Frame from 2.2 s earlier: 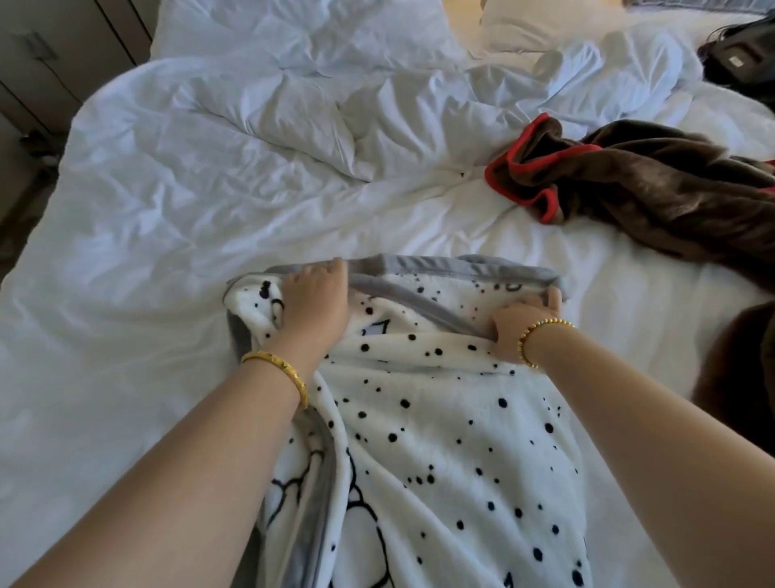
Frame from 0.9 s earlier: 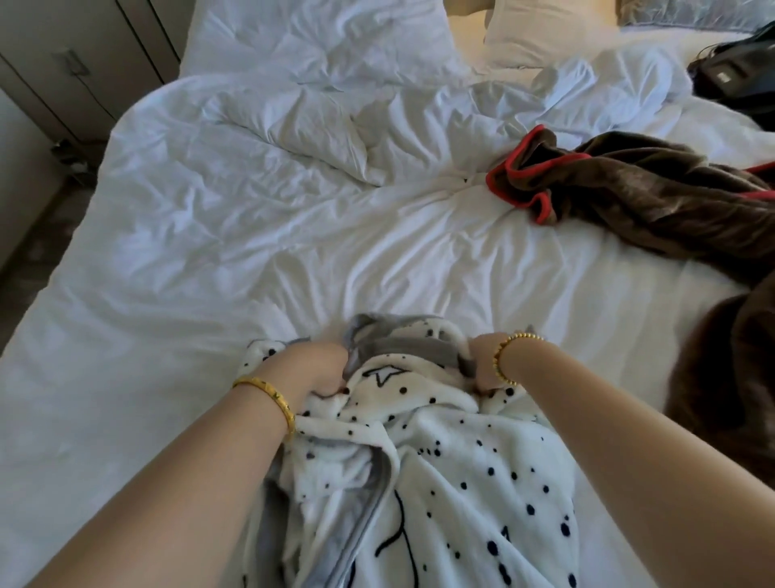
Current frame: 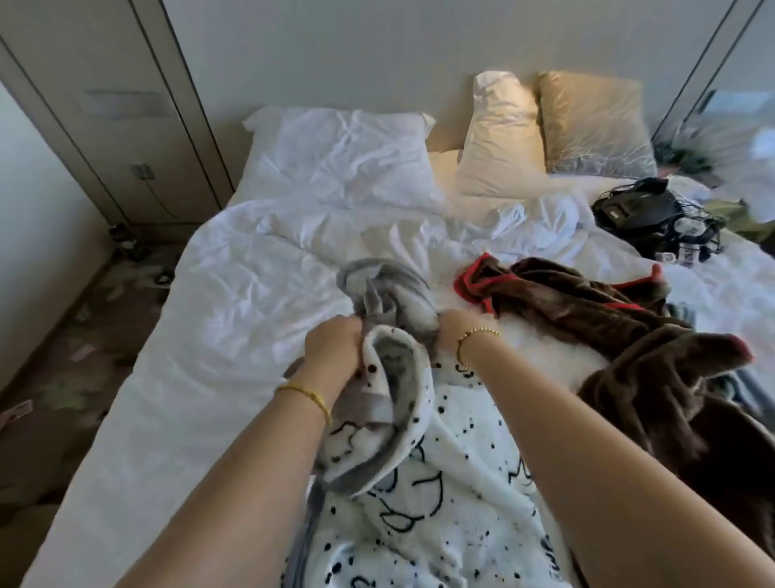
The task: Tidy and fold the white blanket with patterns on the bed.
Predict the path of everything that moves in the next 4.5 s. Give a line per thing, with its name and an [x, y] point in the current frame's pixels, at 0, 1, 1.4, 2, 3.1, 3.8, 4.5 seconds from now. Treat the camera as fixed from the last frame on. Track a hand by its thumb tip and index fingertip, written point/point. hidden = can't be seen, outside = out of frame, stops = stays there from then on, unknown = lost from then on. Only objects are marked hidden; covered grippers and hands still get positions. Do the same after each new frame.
white patterned blanket with grey trim: [418, 461] [430, 525] [425, 473] outside outside outside outside
left hand: [357, 330]/[354, 333] [346, 383]/[367, 359] [331, 317]/[331, 304] [365, 570]/[397, 536] [338, 576]/outside [312, 536]/[297, 565] outside
right hand: [434, 336]/[437, 326] [474, 409]/[478, 398] [502, 318]/[506, 295] [534, 561]/[519, 539] outside [375, 551]/[374, 584] [387, 547]/[392, 577]

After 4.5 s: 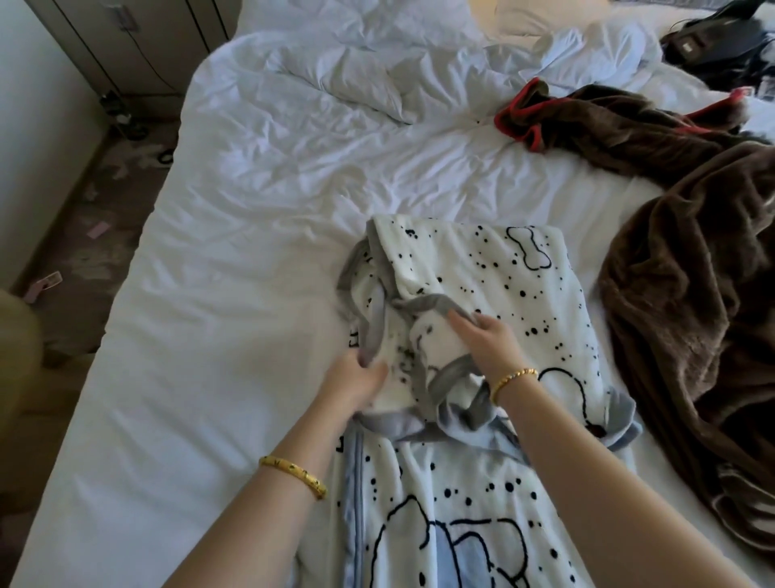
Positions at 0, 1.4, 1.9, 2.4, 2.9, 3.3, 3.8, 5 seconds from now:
white patterned blanket with grey trim: [466, 406] [464, 331] [460, 330] [467, 346] [465, 385] [465, 401] [460, 409] [488, 469]
left hand: [388, 365]/[381, 365] [418, 237]/[406, 228] [405, 281]/[390, 282] [396, 273]/[360, 262] [354, 306]/[346, 325] [364, 333]/[362, 353] [335, 375]/[331, 375] [369, 451]/[343, 407]
right hand: [443, 306]/[446, 338] [461, 284]/[450, 280] [529, 254]/[541, 271] [483, 292]/[484, 286] [455, 412]/[438, 418] [468, 464]/[476, 441] [592, 408]/[593, 383] [655, 498]/[671, 455]

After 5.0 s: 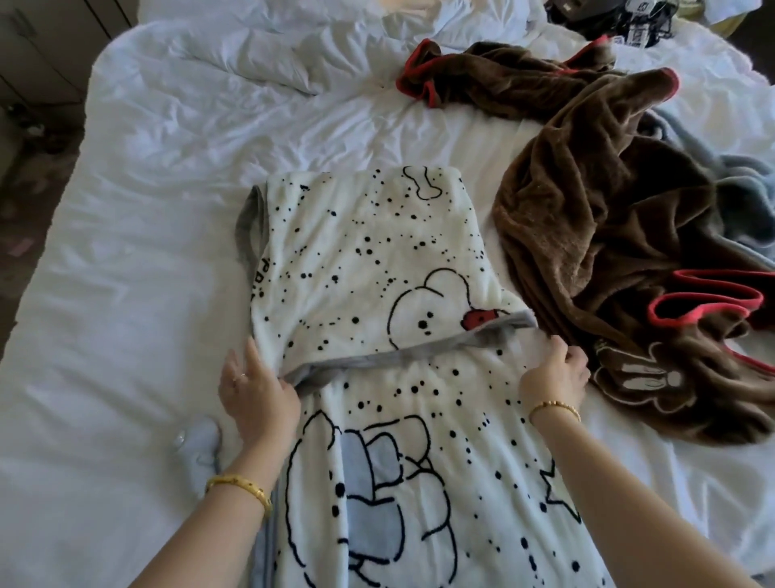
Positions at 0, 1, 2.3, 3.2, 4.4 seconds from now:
white patterned blanket with grey trim: [394, 376] [410, 491] outside [404, 394] [394, 401]
left hand: [283, 378]/[252, 340] outside outside [350, 437]/[370, 374] [345, 472]/[346, 406]
right hand: [539, 376]/[552, 340] outside outside [451, 404]/[430, 356] [454, 400]/[454, 359]

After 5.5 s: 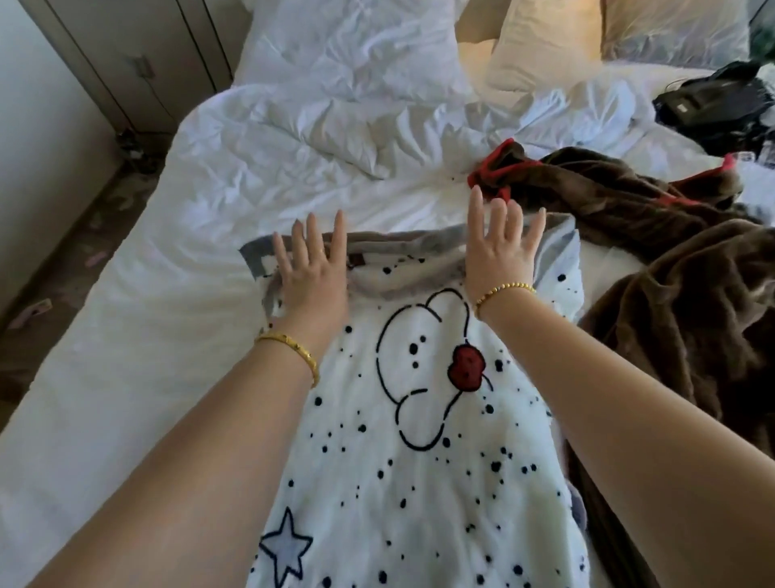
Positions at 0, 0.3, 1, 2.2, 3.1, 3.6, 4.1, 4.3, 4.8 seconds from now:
white patterned blanket with grey trim: [418, 400] [399, 405] [406, 389] [400, 463] [385, 524] [400, 429] [402, 362] [399, 366] [394, 380]
left hand: [327, 278]/[335, 207] [374, 359]/[376, 348] [366, 304]/[354, 278] outside/[317, 550] outside [299, 340]/[313, 340] [381, 342]/[372, 306] [372, 324]/[364, 308] [319, 334]/[309, 304]
right hand: [481, 255]/[483, 189] [426, 367]/[417, 356] [450, 307]/[462, 289] outside/[438, 563] outside [475, 339]/[458, 329] [456, 278]/[457, 254] [412, 305]/[412, 279] [452, 332]/[467, 307]

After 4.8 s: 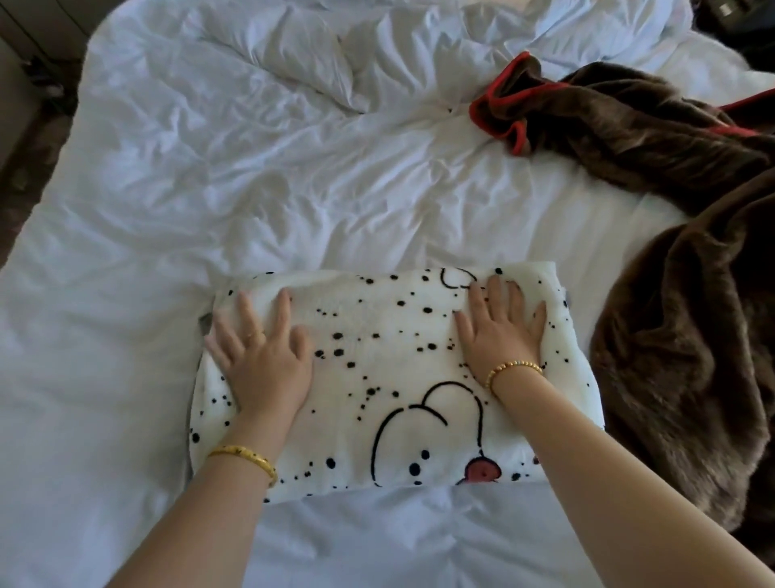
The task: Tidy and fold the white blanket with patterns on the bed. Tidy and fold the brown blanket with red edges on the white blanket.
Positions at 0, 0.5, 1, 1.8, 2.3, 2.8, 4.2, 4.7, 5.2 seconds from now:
white patterned blanket with grey trim: [394, 376] [402, 370] [390, 367] [398, 357] [398, 370] [399, 362] [313, 332] stops
brown fleece blanket with red edges: [696, 339] [696, 339] [696, 339] [696, 339] [696, 339] [696, 339] [678, 401] outside outside
left hand: [296, 326]/[279, 287] [382, 361]/[372, 320] [332, 380]/[311, 335] [370, 332]/[362, 283] [281, 331]/[260, 296] [291, 395]/[269, 353] outside unknown
right hand: [462, 311]/[478, 278] [401, 347]/[410, 308] [534, 370]/[570, 352] [395, 327]/[399, 281] [465, 320]/[481, 289] [539, 394]/[571, 365] outside unknown

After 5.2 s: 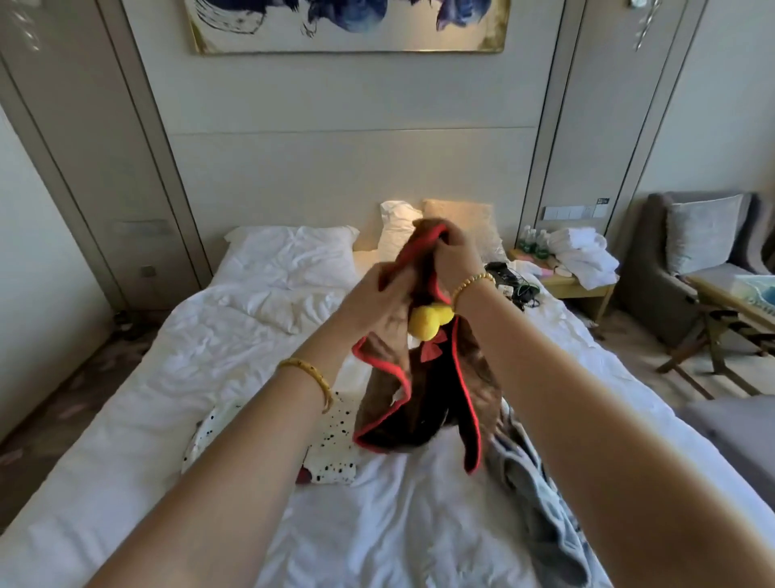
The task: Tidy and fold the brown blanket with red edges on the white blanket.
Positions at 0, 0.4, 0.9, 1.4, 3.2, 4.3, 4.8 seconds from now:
brown fleece blanket with red edges: [424, 358] [402, 416] [411, 390] [410, 398] [389, 440] [374, 379] [363, 424]
left hand: [415, 269]/[408, 278] [372, 332]/[371, 335] [375, 303]/[387, 287] [393, 346]/[396, 329] [352, 346]/[360, 350] [363, 365]/[354, 367] [307, 356]/[297, 344]
right hand: [436, 250]/[410, 225] [411, 377]/[436, 364] [400, 382]/[400, 380] [381, 316]/[375, 322] [410, 406]/[419, 386] [386, 307]/[374, 313] [413, 414]/[419, 416]

